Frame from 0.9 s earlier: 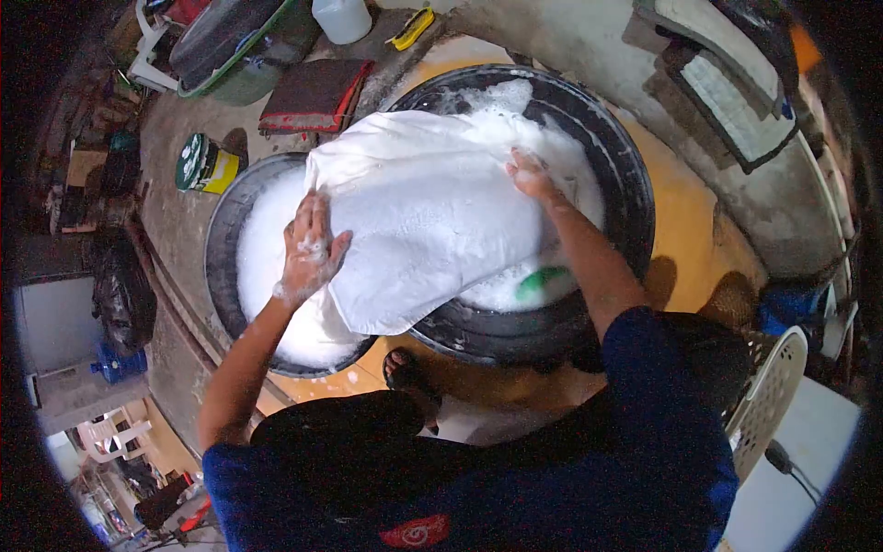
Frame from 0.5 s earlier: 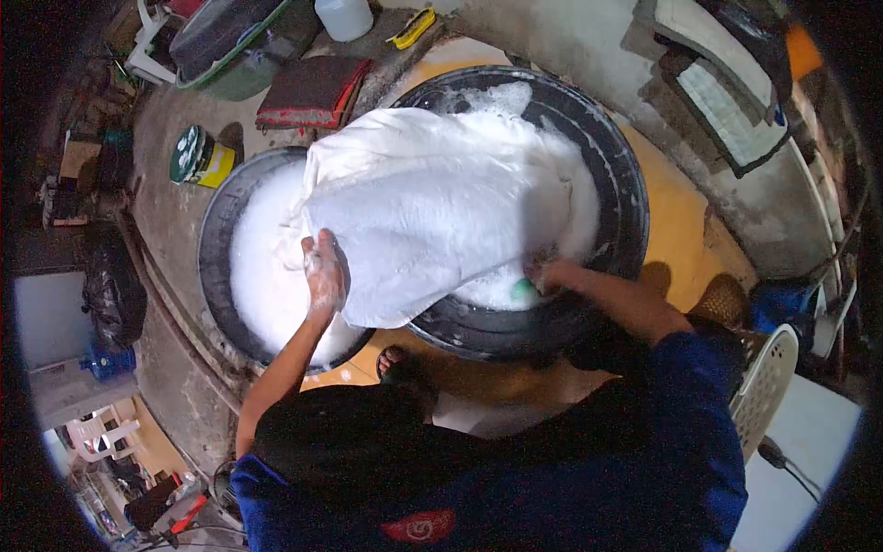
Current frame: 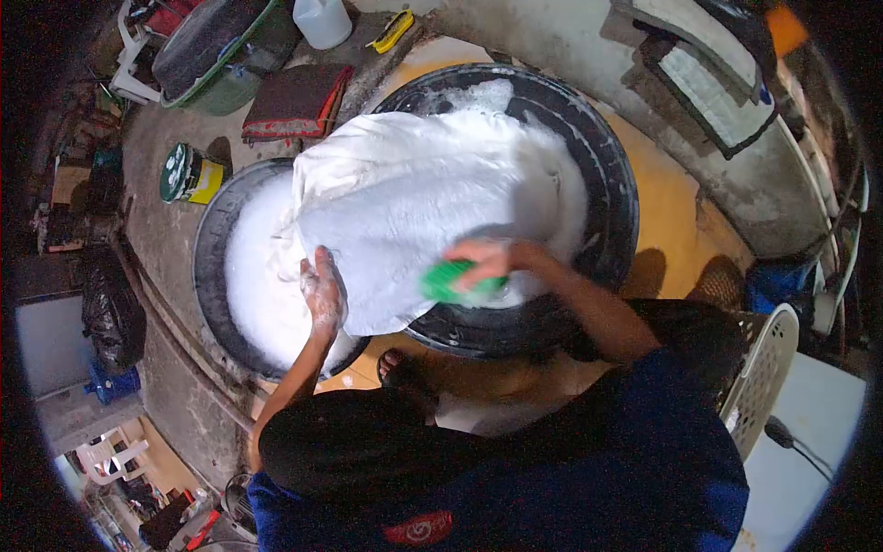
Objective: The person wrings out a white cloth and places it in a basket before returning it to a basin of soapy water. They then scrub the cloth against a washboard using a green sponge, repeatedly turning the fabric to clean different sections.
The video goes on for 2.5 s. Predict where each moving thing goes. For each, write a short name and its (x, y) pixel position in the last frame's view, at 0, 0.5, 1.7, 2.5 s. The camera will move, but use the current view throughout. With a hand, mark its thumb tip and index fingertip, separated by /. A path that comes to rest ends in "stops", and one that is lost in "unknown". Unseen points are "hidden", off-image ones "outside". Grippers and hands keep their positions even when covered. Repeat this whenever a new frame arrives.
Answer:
green sponge: (455, 282) (430, 201) (342, 226) (375, 236)
right hand: (450, 286)/(436, 267) (420, 225)/(412, 199) (394, 217)/(384, 187) (419, 223)/(411, 193)

